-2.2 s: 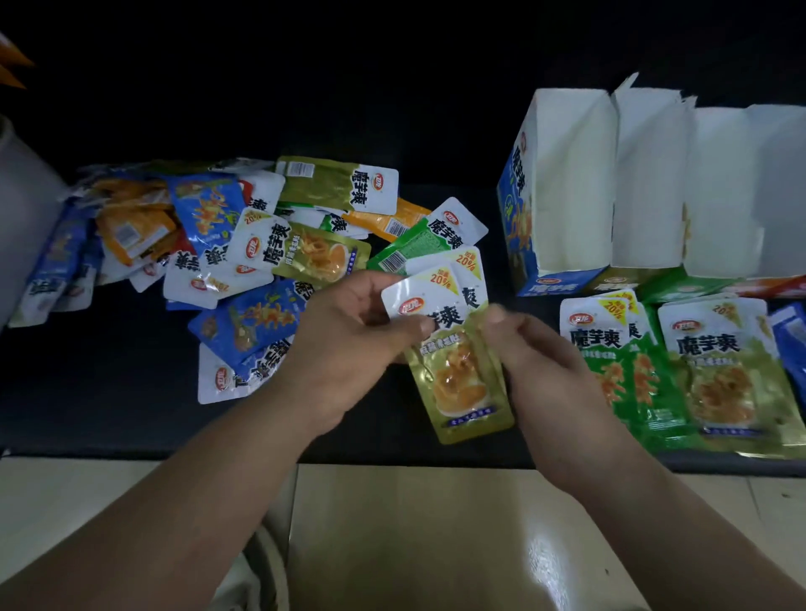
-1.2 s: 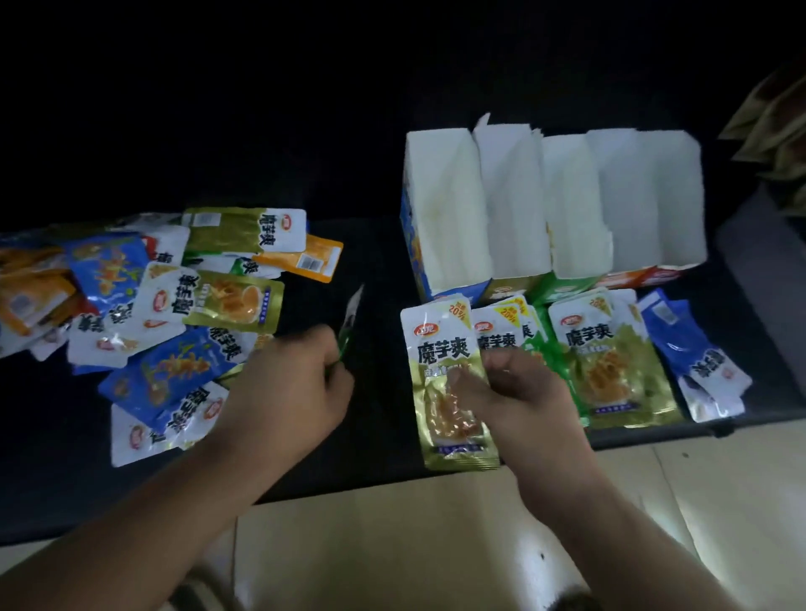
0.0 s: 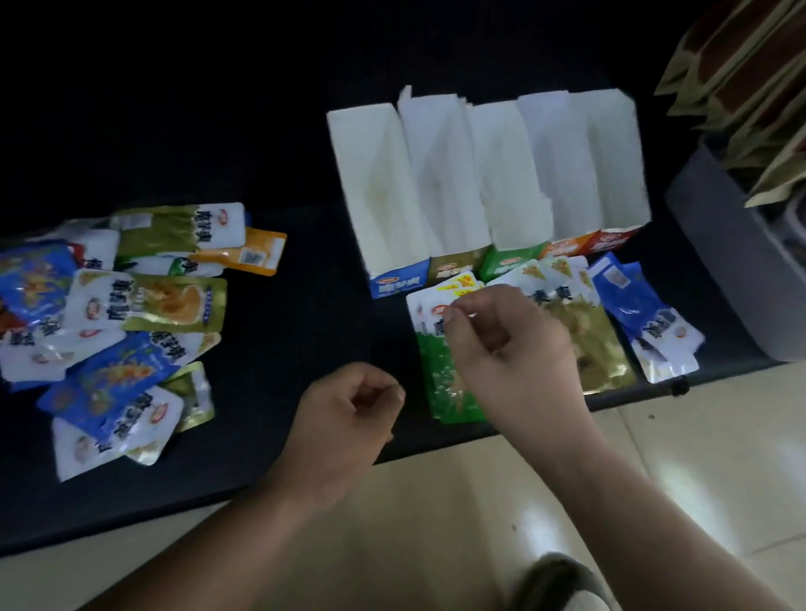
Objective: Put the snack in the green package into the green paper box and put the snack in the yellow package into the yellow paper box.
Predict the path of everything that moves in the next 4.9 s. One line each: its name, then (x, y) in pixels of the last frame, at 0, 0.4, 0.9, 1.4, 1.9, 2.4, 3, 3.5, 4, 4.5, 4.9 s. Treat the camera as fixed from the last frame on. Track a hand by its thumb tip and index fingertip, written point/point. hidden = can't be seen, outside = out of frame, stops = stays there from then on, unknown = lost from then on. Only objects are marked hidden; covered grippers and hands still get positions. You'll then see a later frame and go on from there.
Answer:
yellow snack packet: (149, 302) (157, 305) (238, 339) (277, 348) (285, 357) (300, 355) (337, 368) (574, 325) (556, 327) (519, 336) hidden
yellow snack packet: (179, 229) (179, 229) (179, 229) (229, 293) (234, 302) (227, 355) (343, 369) (555, 327) (534, 327) (525, 331) (525, 331)
blue snack packet: (123, 375) (123, 375) (123, 375) (123, 375) (123, 375) (123, 375) (123, 375) (123, 375) (123, 375) (123, 375) (199, 401)
left hand: (394, 391)/(399, 398) (204, 375)/(171, 318) (207, 387)/(235, 345) (205, 335)/(201, 280) (204, 330)/(201, 334) (188, 355)/(209, 371) (309, 375)/(323, 391) (468, 345)/(479, 359) (430, 378)/(439, 366) (296, 423)/(302, 409) (179, 449)/(157, 405)
right hand: (451, 314)/(459, 319) (256, 369)/(251, 347) (254, 384)/(253, 346) (295, 385)/(288, 352) (304, 400)/(289, 367) (310, 398)/(316, 334) (345, 353)/(333, 365) (573, 324)/(589, 310) (537, 326)/(572, 308) (328, 369)/(327, 374) (252, 410)/(254, 378)

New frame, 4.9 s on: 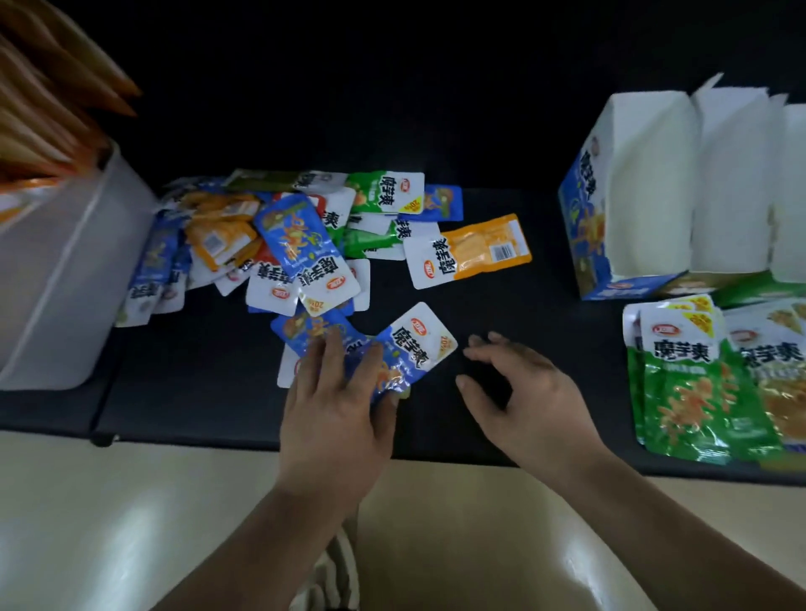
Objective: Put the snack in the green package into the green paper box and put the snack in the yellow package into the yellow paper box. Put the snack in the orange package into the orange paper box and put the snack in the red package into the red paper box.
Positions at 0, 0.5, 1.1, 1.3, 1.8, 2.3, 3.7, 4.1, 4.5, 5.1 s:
blue snack packet: (393, 359) (474, 385) (546, 379) (537, 361) (552, 384) (609, 413) outside stops
blue snack packet: (315, 338) (427, 341) (455, 309) (487, 314) (599, 348) (663, 392) outside outside outside hidden
yellow snack packet: hidden hidden (491, 372) (491, 372) (491, 372) (518, 359) (754, 357) (745, 374) (775, 379) (775, 379)
left hand: (389, 401)/(371, 354) (430, 396)/(447, 345) (408, 341)/(401, 346) (461, 358)/(451, 368) (484, 366)/(494, 328) (518, 350)/(512, 372) outside (751, 382)/(777, 386) (552, 380)/(570, 376) (413, 267)/(388, 193)
right hand: (464, 384)/(466, 353) (460, 390)/(464, 344) (519, 372)/(552, 313) (536, 341)/(573, 291) (575, 350)/(568, 341) (644, 367)/(617, 353) outside outside (618, 350)/(611, 337) (453, 316)/(464, 250)

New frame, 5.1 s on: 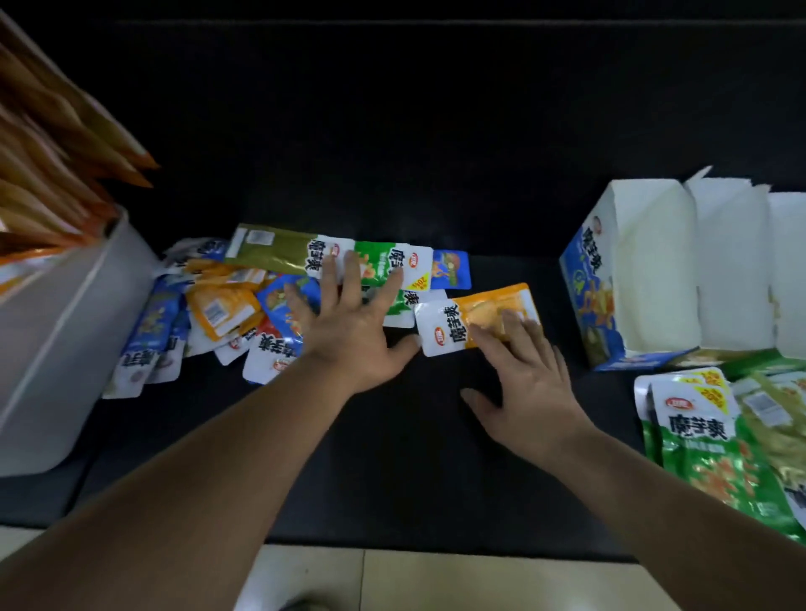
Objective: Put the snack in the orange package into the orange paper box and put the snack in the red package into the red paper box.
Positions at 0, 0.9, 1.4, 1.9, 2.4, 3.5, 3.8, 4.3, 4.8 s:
orange snack packet: (479, 319) (478, 369) (534, 414) (598, 443) stops
yellow snack packet: (292, 251) (401, 368) (425, 368) (579, 476) outside (787, 454) stops
blue snack packet: (287, 309) (287, 309) (287, 309) (287, 309) hidden (333, 379) (325, 395) (438, 388) (451, 413)
red snack packet: hidden hidden (282, 405) (282, 405) (282, 405) (282, 405) (282, 405) (282, 405) (346, 385)
left hand: (422, 335)/(396, 261) (380, 386)/(380, 353) (435, 381)/(432, 407) (584, 493)/(612, 498) (756, 518)/(787, 511) (379, 405)/(370, 362) (358, 451)/(306, 385) (436, 453)/(423, 414) (337, 433)/(331, 419)
right hand: (464, 387)/(473, 318) (458, 411)/(475, 354) (552, 424)/(565, 471) (685, 469)/(697, 480) outside (495, 406)/(492, 390) (436, 408)/(448, 365) (412, 377)/(412, 397) (443, 393)/(451, 363)

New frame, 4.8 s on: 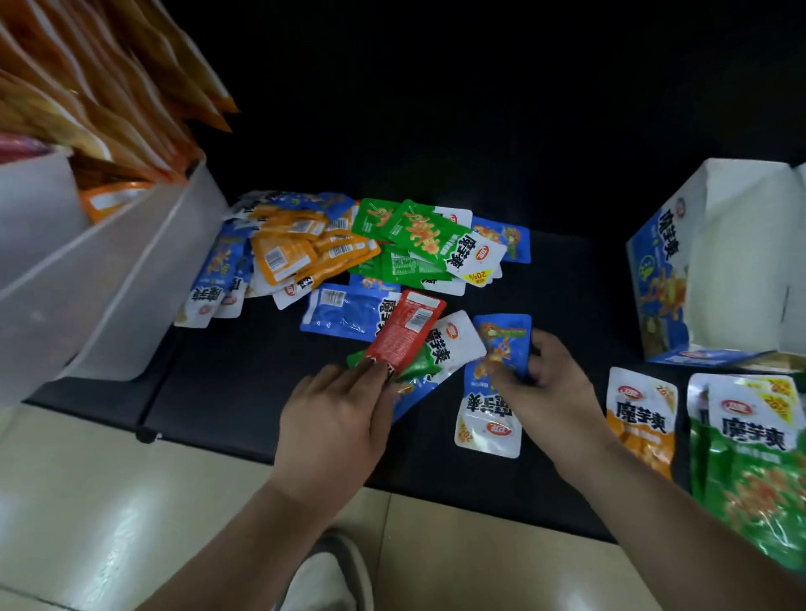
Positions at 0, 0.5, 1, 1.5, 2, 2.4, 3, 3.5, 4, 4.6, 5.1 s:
blue snack packet: (495, 384) (504, 387) (502, 384) (511, 385) (756, 470) outside outside outside stops
blue snack packets: (413, 393) (413, 393) (394, 379) (379, 335) (713, 488) outside outside outside stops
red snack packet: (397, 343) (457, 308) stops
green snack packet: (431, 353) (474, 333) (461, 329) (461, 329) (461, 329) (461, 329) (461, 329) (461, 329) (469, 328) (486, 362) (691, 441)
left hand: (385, 385)/(379, 372) (419, 333)/(403, 306) (404, 400)/(358, 336) (371, 340)/(367, 324) (682, 477)/(689, 404) outside outside (774, 516)/outside (519, 447)/(493, 376) (499, 420)/(463, 359) (692, 482)/(713, 467)
right hand: (490, 363)/(502, 335) (506, 371)/(520, 320) (503, 369)/(524, 318) (508, 375)/(515, 342) (771, 466)/(795, 450) outside outside outside (634, 477)/(618, 434) (567, 482)/(546, 461) (702, 474)/(734, 441)

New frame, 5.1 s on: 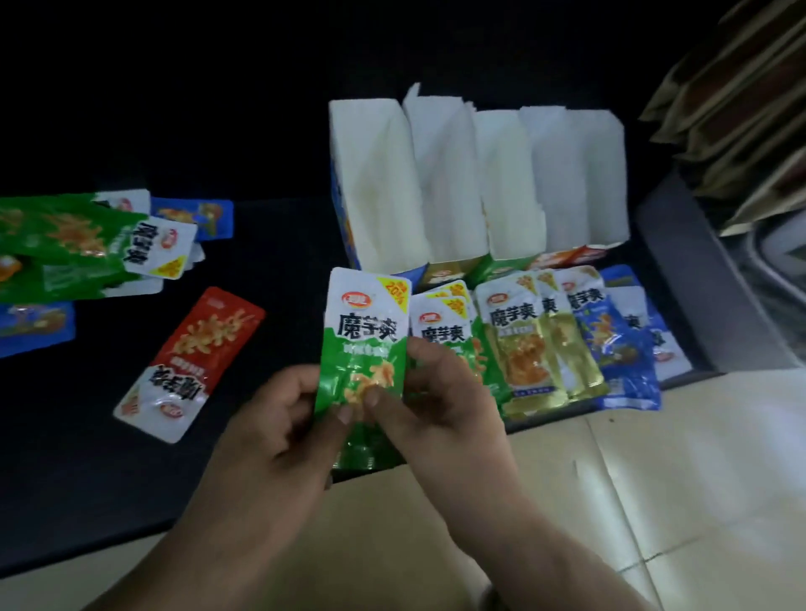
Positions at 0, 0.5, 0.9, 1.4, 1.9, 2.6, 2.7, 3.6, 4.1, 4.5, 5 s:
red snack packet: (190, 364) (190, 364) (190, 364) (199, 371) (251, 353) (294, 261) stops
green snack packet: (363, 365) (457, 352) stops
green snack packet: (113, 239) (113, 239) (113, 239) (113, 239) (113, 239) (164, 331) (159, 326) (175, 366) (178, 367) (203, 352) (237, 391)
green snack packet: (2, 220) (2, 220) (2, 220) (2, 220) (2, 220) (2, 220) (2, 220) (94, 378) (22, 381) (176, 379) (232, 401)
left hand: (352, 404)/(362, 384) (393, 409)/(407, 391) (293, 417)/(296, 394) (205, 401)/(198, 405) (174, 349)/(174, 345) (156, 366)/(138, 347) (155, 347)/(135, 352) (71, 411)/(50, 358) (47, 382)/(18, 369) (167, 387)/(140, 359) (231, 384)/(203, 379)
right hand: (371, 391)/(391, 353) (466, 359)/(488, 326) (428, 360)/(422, 357) (236, 389)/(238, 353) (227, 412)/(249, 357) (239, 353)/(234, 306) (213, 346)/(205, 294) (182, 401)/(175, 346) (200, 410)/(183, 353) (203, 393)/(200, 321) (263, 405)/(258, 357)

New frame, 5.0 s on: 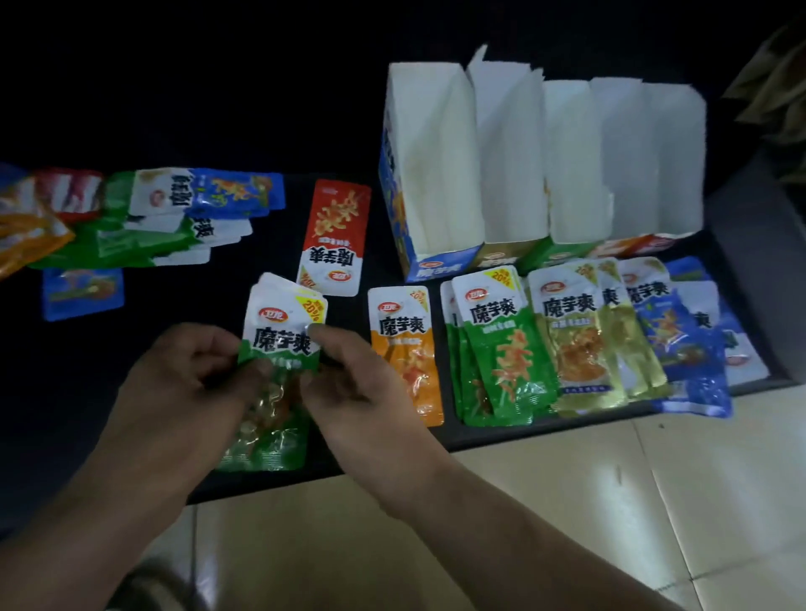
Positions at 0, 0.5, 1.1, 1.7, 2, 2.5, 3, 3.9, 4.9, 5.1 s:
green snack packet: (280, 365) (511, 344) (510, 343) (510, 343) (510, 343) (510, 343) (510, 343) (510, 343) hidden hidden
green snack packet: (273, 375) (508, 350) (492, 343) stops
blue snack packet: (205, 191) (205, 191) (205, 191) (205, 191) (195, 295) (205, 326) (147, 349) (296, 376) (683, 349) (739, 335)
blue snack packet: (275, 191) (275, 191) (275, 191) (275, 191) (261, 281) (117, 312) (117, 312) (213, 313) (692, 341) (754, 328)
pile of green snack packets: (132, 243) (132, 243) (132, 243) (189, 244) (205, 350) (181, 379) stops
left hand: (273, 358)/(246, 350) (482, 364)/(483, 335) (401, 373)/(409, 347) (206, 259)/(182, 192) (206, 366)/(174, 299) (198, 381)/(166, 328) (137, 382)/(139, 355) (209, 320)/(215, 288) (566, 352)/(572, 335) (613, 350)/(625, 328)
right hand: (307, 381)/(301, 331) (520, 351)/(534, 316) (452, 350)/(450, 337) (236, 306)/(229, 269) (257, 380)/(245, 326) (248, 372)/(262, 322) (249, 388)/(275, 356) (309, 347)/(322, 361) (672, 332)/(673, 329) (740, 312)/(742, 303)

